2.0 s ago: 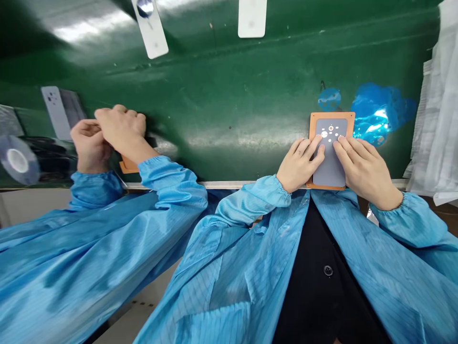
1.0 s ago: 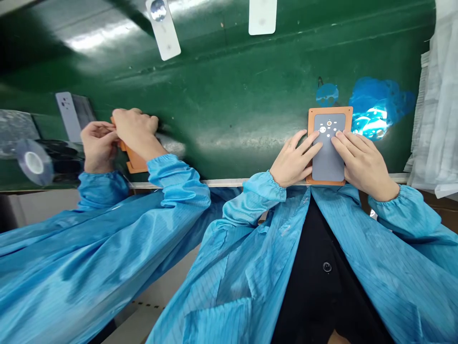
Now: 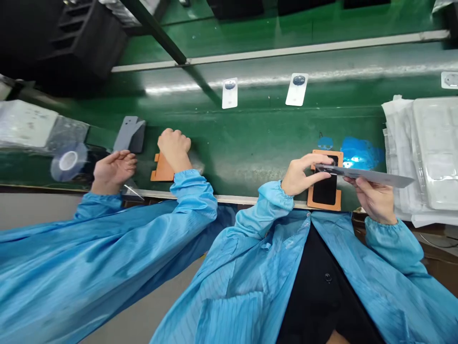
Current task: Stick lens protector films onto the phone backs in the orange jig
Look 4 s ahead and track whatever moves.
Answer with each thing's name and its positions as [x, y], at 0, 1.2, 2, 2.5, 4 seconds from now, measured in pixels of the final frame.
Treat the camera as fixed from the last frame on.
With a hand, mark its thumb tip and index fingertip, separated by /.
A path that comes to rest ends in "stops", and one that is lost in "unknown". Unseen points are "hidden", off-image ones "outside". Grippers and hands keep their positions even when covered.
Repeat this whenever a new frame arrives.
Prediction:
white phone back with grey inner side: [361, 175] [383, 197] [384, 198] [386, 196] [341, 165]
left hand: [330, 176]/[330, 163] [364, 208]/[358, 199] [367, 204]/[366, 198] [368, 196]/[364, 195] [335, 168]/[324, 174]
right hand: [357, 180]/[353, 171] [371, 197]/[356, 191] [383, 198]/[375, 194] [379, 193]/[375, 191] [333, 175]/[335, 172]

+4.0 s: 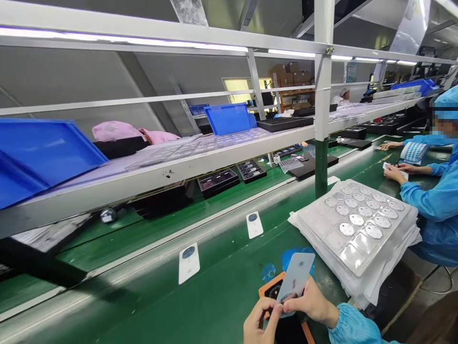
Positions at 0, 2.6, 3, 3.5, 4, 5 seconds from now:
white phone back with grey inner side: [293, 282] [290, 198] stops
white phone back with grey inner side: [254, 225] [258, 219] [266, 288] [231, 316] [241, 299] [249, 312]
round lens protector: hidden [322, 267] [300, 281] [281, 296] [278, 297] [278, 301]
left hand: [276, 302]/[278, 313] [254, 212]/[248, 216] [246, 280]/[249, 275] [226, 313]/[225, 302] [244, 296]/[242, 297] [244, 310]/[253, 306]
right hand: [281, 311]/[285, 302] [324, 270]/[316, 262] [303, 278]/[297, 275] [287, 307]/[278, 301] [281, 313]/[278, 305] [257, 298]/[255, 301]

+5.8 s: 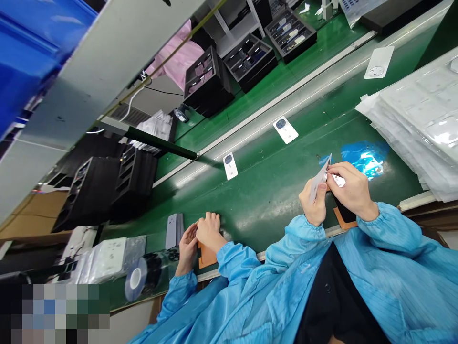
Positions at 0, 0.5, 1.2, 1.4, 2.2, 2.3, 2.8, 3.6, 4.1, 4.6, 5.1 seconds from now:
white phone back with grey inner side: [319, 179] [313, 172] [349, 194] [352, 194] [352, 193] [352, 193] [347, 190] [374, 169] [375, 170] [321, 125] [304, 124]
white phone back with grey inner side: [286, 130] [286, 130] [286, 130] [286, 130] [286, 130] [286, 130] [286, 130] [286, 130] [286, 130] [286, 130] [315, 105]
round lens protector: [338, 181] [338, 181] hidden hidden hidden hidden hidden hidden hidden [312, 143] [296, 130]
left hand: [323, 185]/[324, 177] [307, 176]/[307, 170] [339, 199]/[344, 187] [341, 198]/[345, 187] [337, 196]/[339, 188] [338, 199]/[340, 190] [338, 202]/[339, 191] [345, 184]/[343, 178] [351, 183]/[350, 182] [298, 161]/[304, 162] [311, 163]/[311, 168]
right hand: [331, 175]/[327, 176] [349, 162]/[352, 166] [365, 192]/[347, 184] [366, 195]/[346, 185] [356, 192]/[340, 179] [360, 194]/[341, 181] [362, 196]/[340, 181] [377, 175]/[358, 159] [365, 176]/[360, 171] [308, 150]/[311, 143] [308, 118]/[320, 98]

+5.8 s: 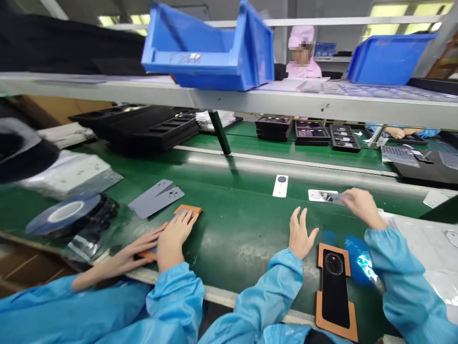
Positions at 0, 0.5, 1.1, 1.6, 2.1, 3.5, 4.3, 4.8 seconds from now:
white phone back with grey inner side: [339, 198] [320, 229] [315, 235] [312, 236] [302, 234] [339, 244] [326, 235] [348, 272]
round lens protector: hidden hidden outside outside [337, 263] [338, 260] [338, 260] hidden
left hand: [315, 230]/[308, 212] [315, 238]/[311, 237] [313, 237]/[302, 231] [312, 239]/[301, 232] [297, 234]/[296, 233] [334, 251]/[333, 246] [316, 238]/[314, 232] [334, 282]/[343, 277]
right hand: [343, 202]/[342, 199] outside outside outside [340, 274]/[330, 267] [343, 249]/[339, 251] [376, 258]/[380, 267] [360, 289]/[346, 275]

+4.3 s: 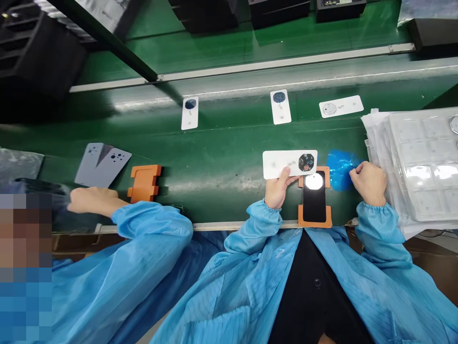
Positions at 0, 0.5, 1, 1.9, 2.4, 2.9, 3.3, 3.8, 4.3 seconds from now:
white phone back with grey inner side: [290, 163] [318, 194] [317, 194] [316, 196] [339, 194] [337, 190] [361, 182] [350, 195] [356, 171]
round lens protector: [313, 181] hidden hidden hidden hidden hidden hidden hidden [332, 172]
left hand: [288, 166]/[289, 157] [310, 197]/[320, 191] [306, 192]/[309, 190] [305, 199]/[313, 188] [337, 201]/[334, 196] [333, 194]/[326, 193] [337, 196]/[327, 194] [344, 199]/[340, 199] [332, 177]/[325, 173]
right hand: [357, 166]/[359, 174] [334, 199]/[321, 191] [328, 193]/[316, 183] [327, 200]/[316, 191] [348, 192]/[352, 187] [343, 189]/[346, 188] [340, 189]/[344, 189] [345, 200]/[349, 194] [332, 182]/[336, 173]

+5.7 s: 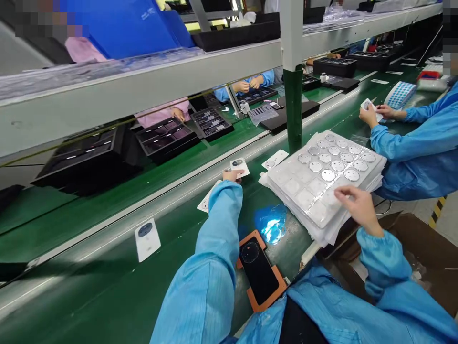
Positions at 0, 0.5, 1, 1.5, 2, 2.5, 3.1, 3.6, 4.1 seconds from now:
white phone back with grey inner side: [239, 168] [188, 184] [170, 242] [148, 313] [135, 320] [148, 302] [167, 287] [166, 289] [168, 291]
round lens protector: [328, 175] [331, 172] [244, 258] [247, 251] [223, 269] stops
left hand: [243, 168]/[237, 167] [195, 197]/[179, 193] unknown
right hand: [333, 196]/[332, 195] [324, 177]/[332, 168] [260, 251]/[251, 253] [257, 262]/[251, 254] [248, 263]/[239, 265] [237, 254]/[236, 254] [240, 245]/[241, 246] stops

